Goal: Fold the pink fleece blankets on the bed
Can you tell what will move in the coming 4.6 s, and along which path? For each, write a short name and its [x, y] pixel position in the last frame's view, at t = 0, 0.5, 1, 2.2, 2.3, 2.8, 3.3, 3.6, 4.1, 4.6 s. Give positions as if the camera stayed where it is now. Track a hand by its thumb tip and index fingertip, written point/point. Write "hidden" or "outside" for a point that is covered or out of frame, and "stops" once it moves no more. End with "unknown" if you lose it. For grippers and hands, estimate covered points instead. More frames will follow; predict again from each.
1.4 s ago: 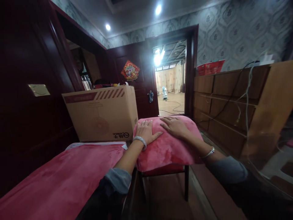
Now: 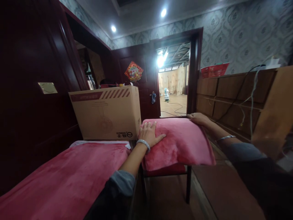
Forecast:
left hand: [165, 134]/[155, 122] [160, 140]/[153, 122] [162, 140]/[153, 122] [151, 125]/[146, 120] [155, 120]/[152, 116] [151, 122]/[150, 123] [158, 139]/[150, 123] [158, 143]/[150, 123] [160, 143]/[150, 123] [158, 151]/[152, 127]

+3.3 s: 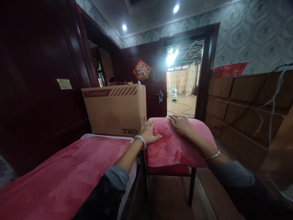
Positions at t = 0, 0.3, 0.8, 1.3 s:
left hand: [162, 137]/[155, 121] [161, 140]/[155, 121] [163, 141]/[155, 121] [161, 149]/[157, 125]
right hand: [168, 119]/[166, 116] [156, 127]/[154, 121] [195, 124]/[193, 118] [167, 142]/[165, 128]

